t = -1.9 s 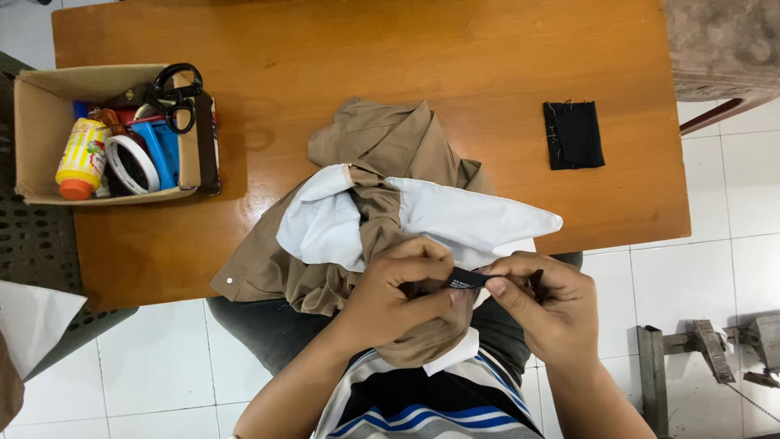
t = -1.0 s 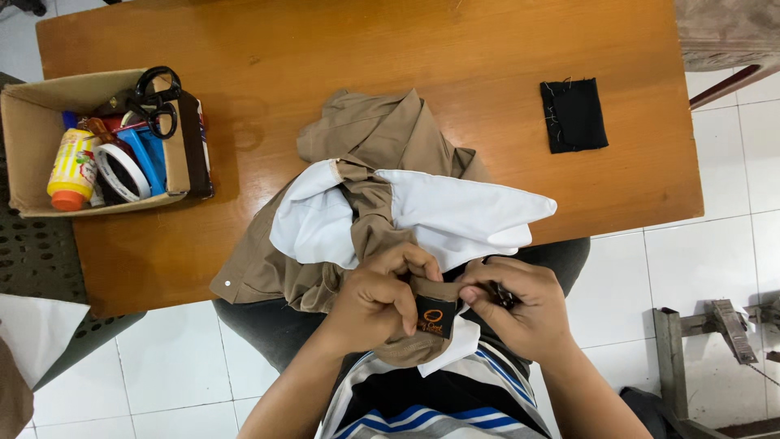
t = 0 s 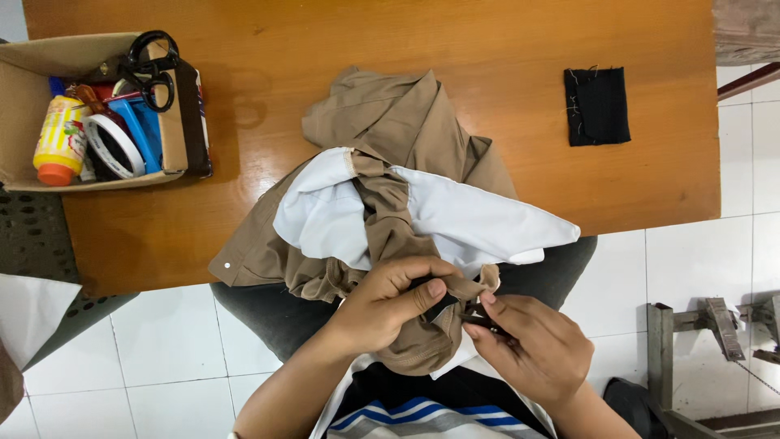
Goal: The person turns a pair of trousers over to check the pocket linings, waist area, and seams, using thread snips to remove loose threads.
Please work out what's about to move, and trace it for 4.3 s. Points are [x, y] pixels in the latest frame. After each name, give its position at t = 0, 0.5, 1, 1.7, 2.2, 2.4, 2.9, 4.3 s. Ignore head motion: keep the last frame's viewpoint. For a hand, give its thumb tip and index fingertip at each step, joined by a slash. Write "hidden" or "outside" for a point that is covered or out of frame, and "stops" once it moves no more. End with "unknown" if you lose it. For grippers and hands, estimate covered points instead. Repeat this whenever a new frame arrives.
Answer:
black thread snips: [485, 322] [473, 307] [470, 302] [469, 302] [468, 301] [469, 301] [508, 298] hidden
left hand: [446, 283]/[465, 279] [445, 282]/[466, 278] [445, 281]/[465, 275] [445, 283]/[464, 276] [445, 283]/[466, 277] [446, 282]/[465, 276] [435, 275]/[460, 276] [449, 312]/[470, 271]
right hand: [468, 324]/[488, 300] [470, 308]/[482, 294] [469, 305]/[481, 295] [468, 304]/[479, 295] [468, 304]/[479, 294] [469, 304]/[479, 293] [455, 317]/[473, 264] [487, 312]/[472, 298]

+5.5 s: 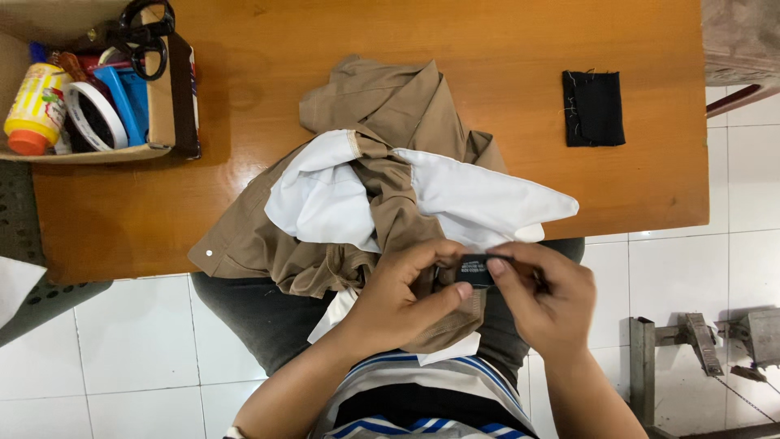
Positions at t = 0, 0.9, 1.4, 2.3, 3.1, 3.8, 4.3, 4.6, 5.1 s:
brown trousers with white pocket linings: [392, 205] [389, 190] [393, 183] [389, 187] [385, 202] [381, 202] [398, 200] [385, 210] [383, 209]
black thread snips: [539, 280] [565, 301] [539, 266] [538, 240] [565, 262] [527, 263] [576, 246] [572, 230] [564, 246]
left hand: [470, 287]/[479, 255] [453, 252]/[474, 225] [433, 213]/[474, 178] [453, 245]/[453, 227] [417, 263]/[375, 234] [322, 233]/[270, 193] [226, 262]/[219, 257] [347, 355]/[332, 338] [310, 257]/[302, 218]
right hand: [494, 257]/[495, 247] [519, 268]/[524, 283] [518, 243]/[506, 223] [481, 258]/[494, 248] [513, 275]/[533, 258] [477, 258]/[487, 250] [548, 234]/[549, 239] [538, 222]/[541, 226] [521, 256]/[532, 247]

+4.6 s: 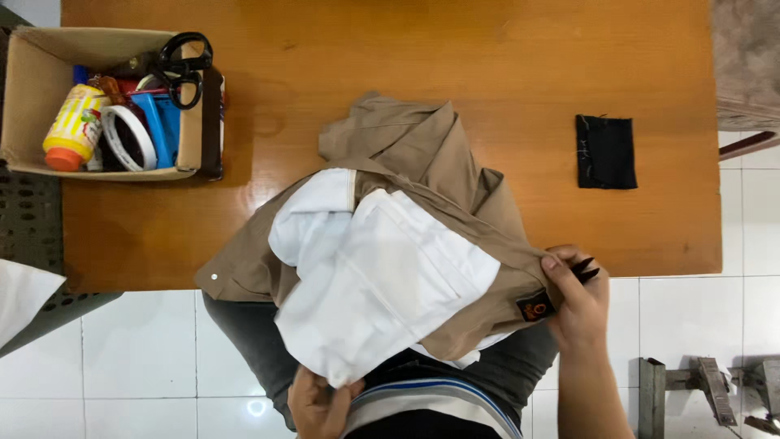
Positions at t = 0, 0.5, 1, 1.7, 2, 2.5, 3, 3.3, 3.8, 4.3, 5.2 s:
brown trousers with white pocket linings: [396, 238] [394, 236] [391, 234] [391, 264] [392, 263] [388, 260] stops
black thread snips: [583, 271] [574, 287] [570, 247] [496, 354] [511, 375] [463, 353] [459, 362] [452, 357] [444, 357] [456, 364] [434, 355]
left hand: [350, 380]/[335, 362] [323, 286]/[318, 247] [382, 324]/[362, 302] [414, 367]/[421, 345] [434, 421]/[429, 373] [416, 375]/[422, 356] [412, 367]/[423, 355] [412, 366]/[421, 354] [413, 366]/[420, 356] [411, 369]/[417, 357] [412, 362]/[418, 360]
right hand: [548, 260]/[551, 264] [530, 293]/[542, 285] [516, 227]/[527, 208] [448, 350]/[441, 356] [446, 365]/[438, 356] [466, 365]/[453, 312] [438, 368]/[458, 342] [439, 364]/[453, 341] [437, 363]/[451, 343] [437, 367]/[456, 344] [433, 355]/[444, 348]

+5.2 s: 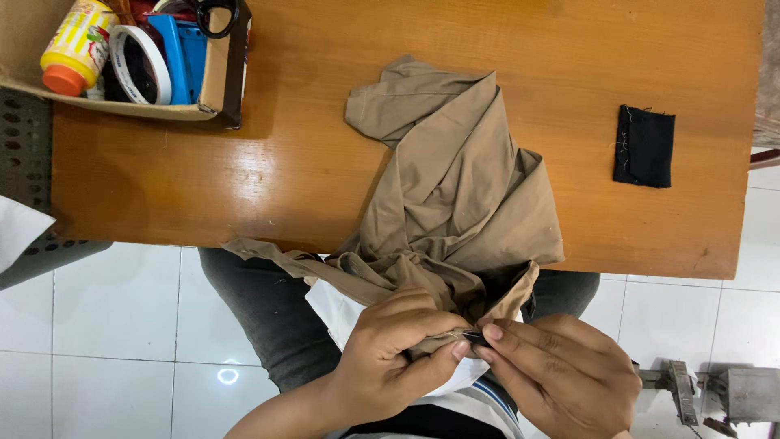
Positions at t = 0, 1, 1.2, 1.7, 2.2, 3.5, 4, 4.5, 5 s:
black thread snips: [480, 338] [481, 339] [483, 339] [490, 341] [489, 339] [479, 327] [475, 325] [476, 326] [510, 342]
left hand: [466, 342]/[468, 341] [467, 345]/[467, 340] [466, 343]/[467, 336] [467, 341]/[468, 333] [467, 337]/[471, 327] [465, 332]/[464, 325] [466, 329]/[465, 330] stops
right hand: [476, 337]/[496, 331] [480, 342]/[497, 330] [480, 339]/[497, 331] [478, 338]/[497, 330] [478, 336]/[497, 324] [473, 338]/[489, 319] [473, 333]/[487, 319] [477, 335]/[490, 320] [480, 340]/[500, 309]

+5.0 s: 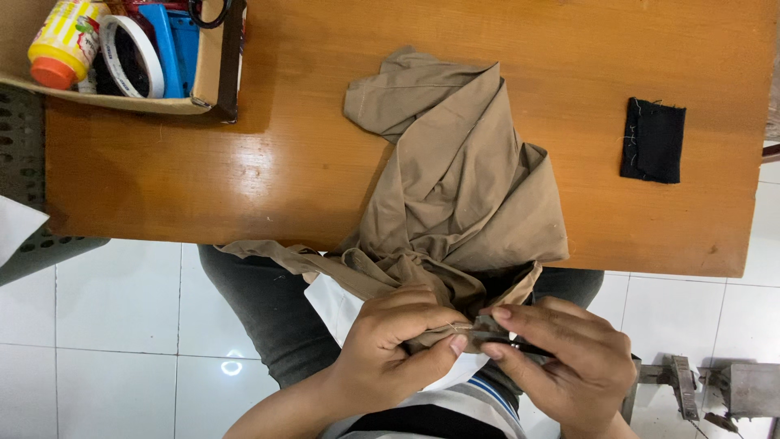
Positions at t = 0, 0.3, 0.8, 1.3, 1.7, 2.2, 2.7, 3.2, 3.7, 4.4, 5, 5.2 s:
black thread snips: [512, 345] [489, 334] [478, 332] [526, 340] [541, 394] [534, 400] [527, 407] [520, 413] [493, 419] [496, 410] [498, 403] [505, 388]
left hand: [466, 337]/[466, 336] [468, 339]/[466, 341] [468, 339]/[466, 340] [452, 338]/[458, 352] [469, 395]/[452, 318] [404, 337]/[409, 350] [444, 337]/[440, 348] [430, 355]/[460, 362] [421, 376]/[432, 371] [387, 333]/[372, 363] [394, 331]/[403, 339] [390, 331]/[406, 339]
right hand: [481, 342]/[501, 311] [478, 342]/[491, 324] [474, 341]/[491, 326] [471, 387]/[496, 298] [479, 345]/[490, 335] [468, 359]/[474, 379] [476, 360]/[477, 379] [474, 368]/[482, 361] [457, 359]/[468, 381] [439, 395]/[435, 404] [467, 376]/[469, 366] [464, 371]/[469, 359]

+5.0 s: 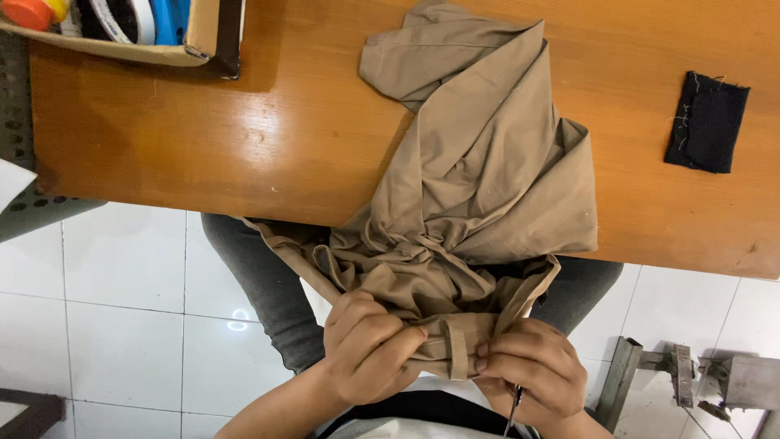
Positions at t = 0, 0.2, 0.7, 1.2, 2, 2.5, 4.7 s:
brown trousers with white pocket linings: [453, 213] [452, 213] [450, 212] [449, 211] [450, 211] [449, 213] [549, 210]
black thread snips: [514, 405] [524, 391] [498, 386] [505, 390] [517, 371] [528, 373] outside
left hand: [408, 325]/[417, 332] [404, 326]/[420, 333] [409, 331]/[419, 349] [423, 337]/[410, 361] [418, 333]/[410, 359] [452, 344]/[445, 340] [491, 291]/[475, 254]
right hand: [482, 374]/[484, 363] [480, 369]/[485, 356] [454, 364]/[442, 347] [471, 365]/[478, 370] [469, 365]/[507, 352] [463, 369]/[512, 345] outside

